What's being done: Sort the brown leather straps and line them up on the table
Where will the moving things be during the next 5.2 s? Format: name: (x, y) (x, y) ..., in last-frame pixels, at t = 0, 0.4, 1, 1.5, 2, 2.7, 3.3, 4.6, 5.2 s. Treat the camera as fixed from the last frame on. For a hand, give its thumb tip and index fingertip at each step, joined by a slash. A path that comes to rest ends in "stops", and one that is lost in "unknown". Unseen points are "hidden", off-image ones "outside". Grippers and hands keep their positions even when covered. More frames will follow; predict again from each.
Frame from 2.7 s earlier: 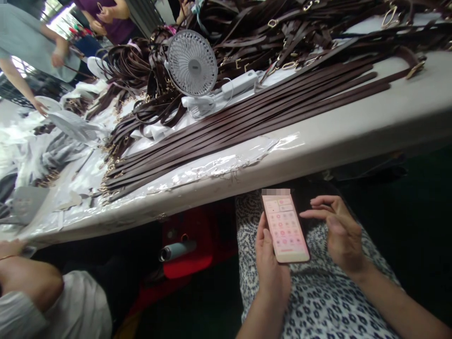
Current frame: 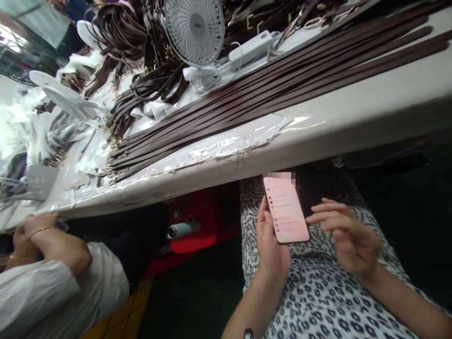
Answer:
right hand: (335, 233)/(323, 232) (330, 217)/(311, 201) (323, 206)/(304, 188) (318, 204)/(304, 185) (316, 206)/(301, 191) (328, 208)/(307, 204) (314, 199)/(298, 182) (320, 207)/(301, 202) (318, 214)/(303, 217)

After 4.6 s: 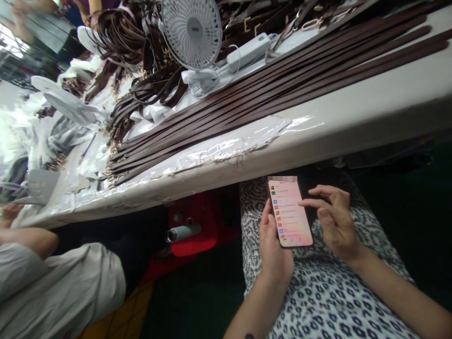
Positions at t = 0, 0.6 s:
right hand: (321, 210)/(302, 205) (320, 218)/(304, 221)

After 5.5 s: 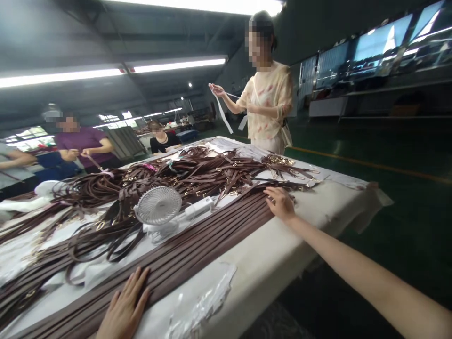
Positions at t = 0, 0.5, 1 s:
left hand: (146, 293)/(149, 272) (139, 323)/(149, 297) (195, 313)/(208, 296)

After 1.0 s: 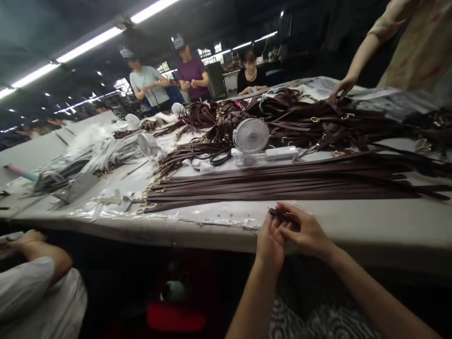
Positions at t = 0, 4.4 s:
long brown leather strap with clasp: (265, 198) (223, 203)
left hand: (272, 210)/(280, 207) (242, 220)/(242, 205)
right hand: (281, 225)/(279, 203) (327, 185)/(323, 182)

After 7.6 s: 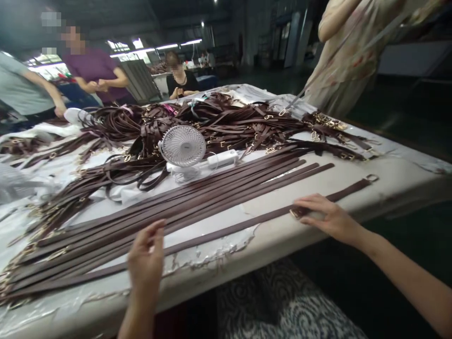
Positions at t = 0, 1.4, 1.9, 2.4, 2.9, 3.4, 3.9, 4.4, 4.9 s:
long brown leather strap with clasp: (173, 250) (181, 244) (173, 245) (174, 246) (174, 248) (189, 241) (172, 244) (175, 243) (175, 242)
short brown leather strap with gold buckle: (337, 196) (334, 186) (332, 189) (329, 189) (321, 191) (307, 203) (300, 199) stops
left hand: (162, 227)/(163, 221) (277, 204)/(278, 198) (282, 211)/(286, 205) (282, 211)/(287, 200) (281, 210)/(278, 192) (275, 217)/(274, 211) (244, 208)/(246, 206) stops
right hand: (303, 218)/(295, 204) (298, 192)/(297, 181) (305, 199)/(298, 187) (307, 200)/(297, 188) (292, 208)/(282, 192) (306, 203)/(297, 181) (255, 209)/(253, 209) (254, 210)/(254, 210) (254, 209)/(257, 212)

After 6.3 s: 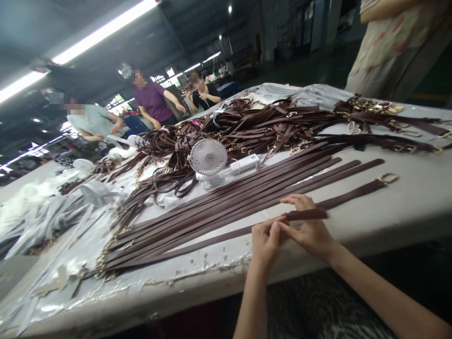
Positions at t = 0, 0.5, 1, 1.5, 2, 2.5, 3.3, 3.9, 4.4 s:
long brown leather strap with clasp: (205, 244) (210, 253) (206, 255) (201, 257) (201, 257) (202, 255) (204, 256) (202, 256) (202, 252)
short brown leather strap with gold buckle: (340, 199) (352, 199) (316, 181) (306, 184) (308, 183) (308, 181) (310, 179) (312, 181) (321, 185)
left hand: (280, 220)/(289, 221) (312, 215)/(319, 223) (300, 209)/(314, 207) (295, 208)/(309, 208) (293, 203)/(311, 205) (290, 199)/(307, 199) (298, 200)/(315, 199) (295, 198)/(312, 200) (295, 200)/(310, 218)
right hand: (283, 218)/(283, 205) (332, 213)/(331, 207) (310, 235)/(306, 230) (302, 235)/(304, 245) (299, 227)/(299, 234) (295, 221)/(297, 226) (302, 213)/(305, 218) (304, 209)/(311, 221) (313, 202)/(317, 207)

